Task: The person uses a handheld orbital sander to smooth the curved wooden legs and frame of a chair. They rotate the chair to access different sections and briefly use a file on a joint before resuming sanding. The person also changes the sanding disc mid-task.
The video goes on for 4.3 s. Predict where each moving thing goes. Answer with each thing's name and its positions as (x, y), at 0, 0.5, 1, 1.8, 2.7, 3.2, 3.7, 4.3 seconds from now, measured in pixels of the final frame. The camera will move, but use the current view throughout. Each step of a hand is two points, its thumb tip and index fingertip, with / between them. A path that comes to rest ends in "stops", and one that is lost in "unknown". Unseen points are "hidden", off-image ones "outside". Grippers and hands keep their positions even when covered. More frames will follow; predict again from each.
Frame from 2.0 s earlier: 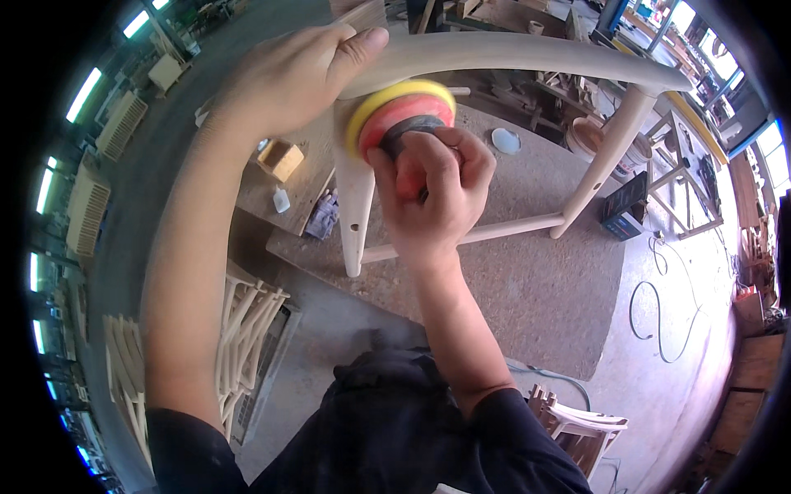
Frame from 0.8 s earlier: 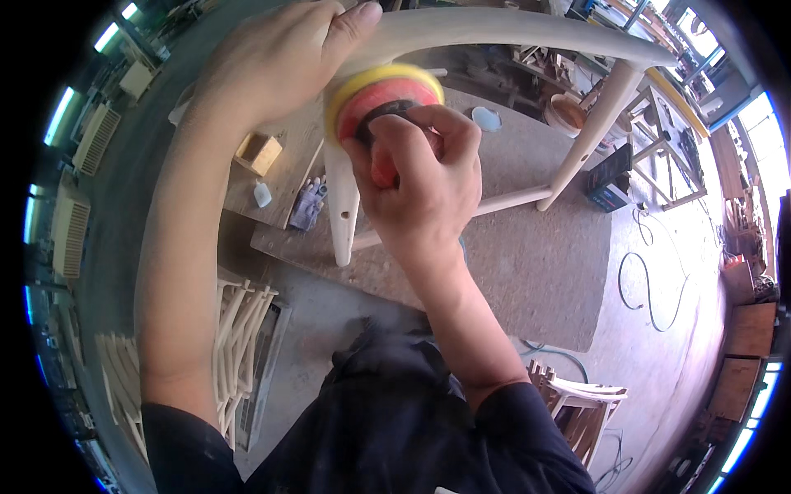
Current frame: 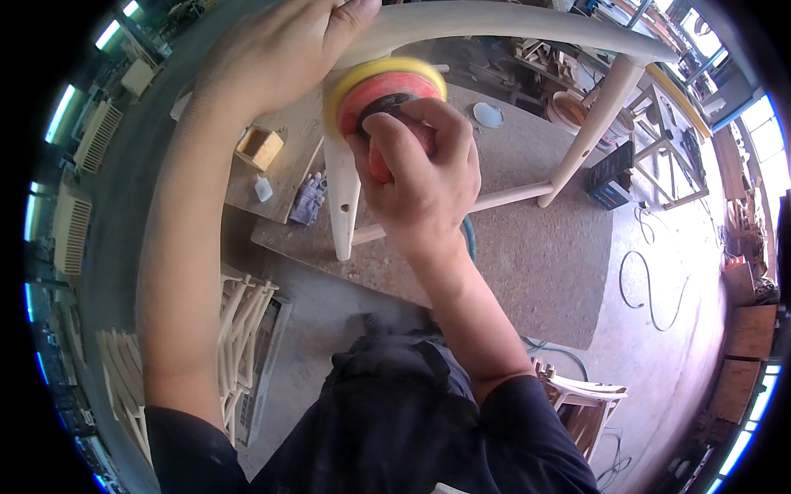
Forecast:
wooden chair side frame: (482, 20) (466, 16) (473, 19) (475, 18) (476, 16) (478, 15) (475, 16) (480, 22)
red and yellow orbital sander: (388, 115) (375, 115) (381, 122) (368, 122) (367, 113) (370, 107) (377, 132) (397, 114)
left hand: (397, 11)/(345, 7) outside/(330, 27) (370, 10)/(329, 13) (353, 12)/(316, 2) (357, 7)/(321, 18) (362, 8)/(324, 14) (357, 7)/(318, 7) (348, 4)/(305, 14)
right hand: (370, 140)/(373, 126) (353, 148)/(362, 129) (366, 157)/(381, 134) (354, 154)/(358, 138) (367, 156)/(351, 137) (371, 149)/(355, 133) (364, 160)/(398, 127) (379, 138)/(417, 107)

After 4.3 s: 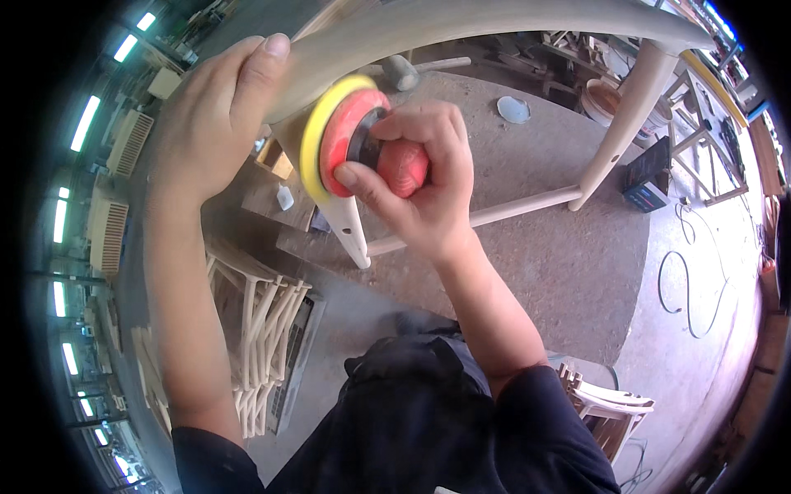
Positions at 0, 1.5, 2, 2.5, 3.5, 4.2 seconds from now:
wooden chair side frame: (451, 17) (451, 9) (438, 22) (415, 29) (397, 8) outside
red and yellow orbital sander: (363, 146) (343, 143) (381, 133) (376, 146) (397, 194) (510, 265)
left hand: (273, 42)/(257, 50) (300, 34)/(282, 40) (271, 41)/(258, 66) (236, 58)/(239, 74) (251, 36)/(252, 55) (308, 52)/(294, 35)
right hand: (349, 173)/(384, 135) (342, 179)/(353, 156) (365, 166)/(383, 123) (359, 176)/(378, 129) (388, 209)/(398, 171) (506, 276)/(527, 256)

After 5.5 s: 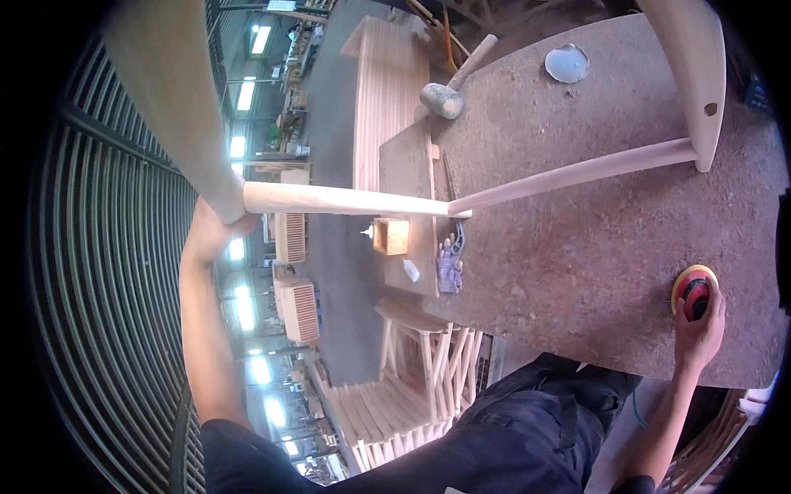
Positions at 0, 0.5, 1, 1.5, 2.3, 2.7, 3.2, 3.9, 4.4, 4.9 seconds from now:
wooden chair side frame: (167, 80) (189, 71) (262, 122) outside outside outside outside (562, 84) (609, 128) (601, 127)
red and yellow orbital sander: (695, 294) (696, 294) (692, 303) (692, 303) (688, 298) (691, 297) (688, 297) hidden (693, 416) hidden
worn gray sanding disc: hidden hidden hidden hidden hidden hidden hidden hidden (707, 403) (673, 396)
left hand: (249, 222)/(244, 185) (250, 221)/(245, 179) (262, 207)/(247, 160) (279, 168)/(264, 131) (287, 122)/(262, 82) (296, 84)/(268, 51) (274, 103)/(250, 85) (499, 126)/(485, 112) (599, 151)/(594, 148) (609, 377)/(621, 335)
right hand: (689, 306)/(712, 278) (688, 304)/(711, 278) (589, 288)/(591, 274) (551, 301)/(555, 287) (677, 306)/(692, 277) stops

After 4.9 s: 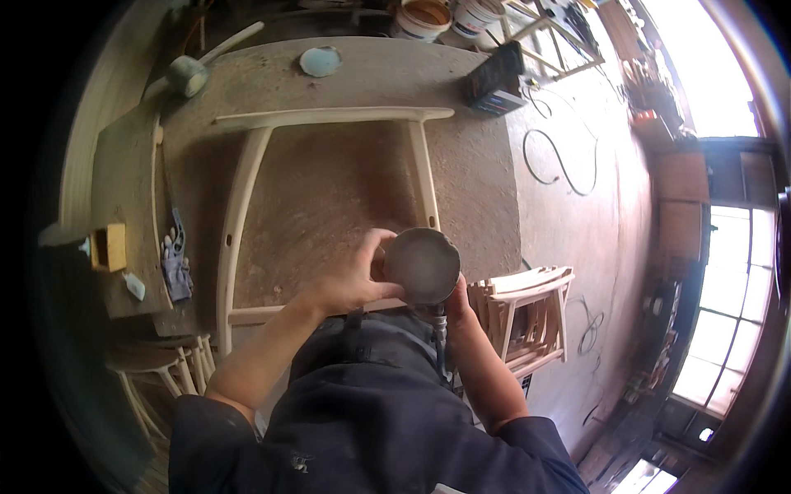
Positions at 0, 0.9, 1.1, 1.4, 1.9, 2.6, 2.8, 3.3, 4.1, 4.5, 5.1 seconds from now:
red and yellow orbital sander: hidden hidden hidden hidden hidden (440, 306) (437, 304) (439, 304) (440, 302) (436, 299) (487, 247)
worn gray sanding disc: (455, 283) (393, 291) (389, 294) (396, 290) (418, 297) (442, 306) (446, 305) (445, 305) (441, 304) (438, 301) (477, 218)
left hand: (407, 283)/(395, 255) (366, 298)/(360, 303) (366, 296)/(357, 292) (366, 293)/(356, 285) (394, 288)/(397, 263) (423, 285)/(418, 278) (422, 285)/(418, 279) (423, 286)/(416, 283) (420, 294)/(413, 288) (416, 292)/(401, 289) (400, 231)/(383, 258)

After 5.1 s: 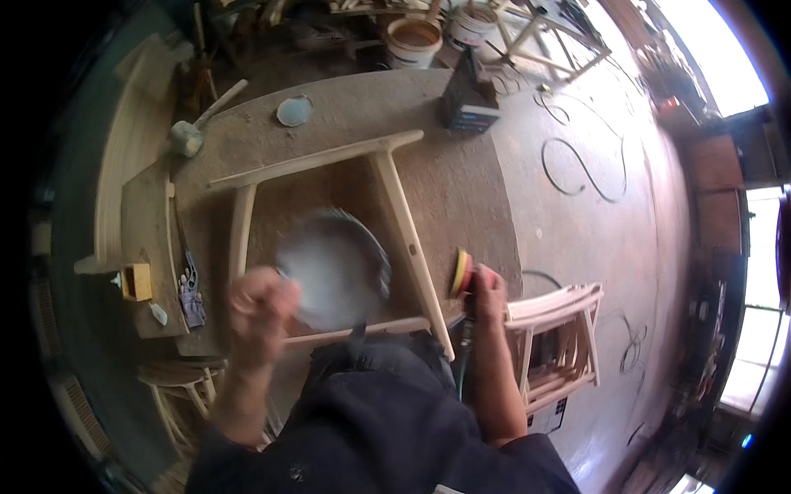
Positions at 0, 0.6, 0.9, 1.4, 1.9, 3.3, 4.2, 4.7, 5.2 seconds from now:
red and yellow orbital sander: (468, 277) (474, 254) (474, 252) (472, 251) (475, 251) (467, 308) (453, 304) (426, 301) (396, 300)
worn gray sanding disc: (331, 269) (318, 78) hidden hidden hidden hidden hidden hidden hidden
fresh gray sanding disc: hidden hidden hidden hidden hidden (470, 290) (436, 294) (405, 298) hidden
left hand: (301, 279)/(296, 301) (436, 136)/(431, 140) (467, 100)/(462, 92) (449, 111)/(436, 94) (446, 107)/(442, 100) (433, 287)/(431, 292) (409, 292)/(405, 299) (390, 283)/(394, 298) (357, 262)/(394, 249)
right hand: (475, 268)/(474, 270) (466, 264)/(486, 247) (466, 260)/(481, 247) (460, 264)/(477, 248) (463, 261)/(480, 247) (501, 284)/(471, 270) (483, 290)/(451, 278) (440, 293)/(433, 281) (393, 311)/(424, 277)

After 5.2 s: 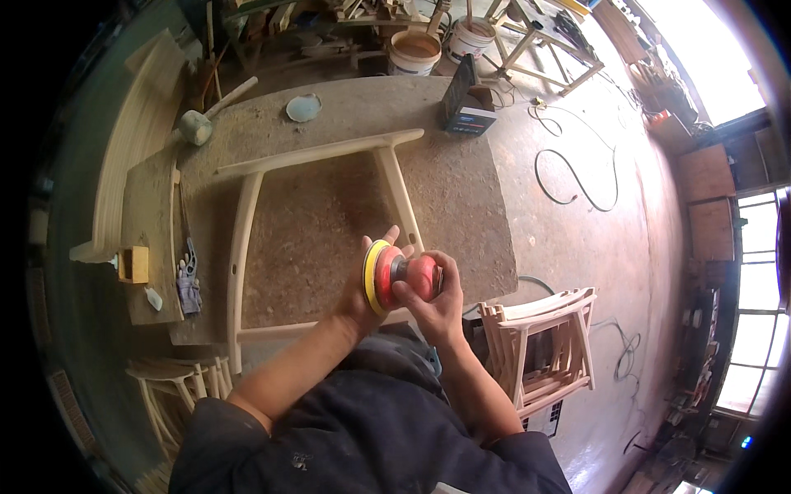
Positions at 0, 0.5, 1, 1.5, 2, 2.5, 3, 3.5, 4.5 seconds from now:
wooden chair side frame: (321, 152) (321, 152) (321, 152) (315, 155) (306, 46) (348, 46) (441, 15) (448, 16) (460, 22)
red and yellow orbital sander: (400, 277) (387, 292) (438, 285) (489, 355) (516, 258) (541, 253) (530, 157) (525, 149) (527, 161)
left hand: (364, 239)/(398, 232) (365, 248)/(393, 247) (389, 208)/(380, 181) (301, 159)/(304, 152) (228, 54)/(247, 29) (450, 82)/(391, 34) (529, 21)/outside (519, 18)/outside (538, 32)/outside
right hand: (398, 286)/(427, 256) (376, 308)/(404, 271) (424, 297)/(459, 277) (483, 354)/(507, 353) (504, 275)/(540, 255) (505, 264)/(576, 258) (488, 174)/(544, 158) (487, 166)/(543, 148) (489, 182)/(555, 168)

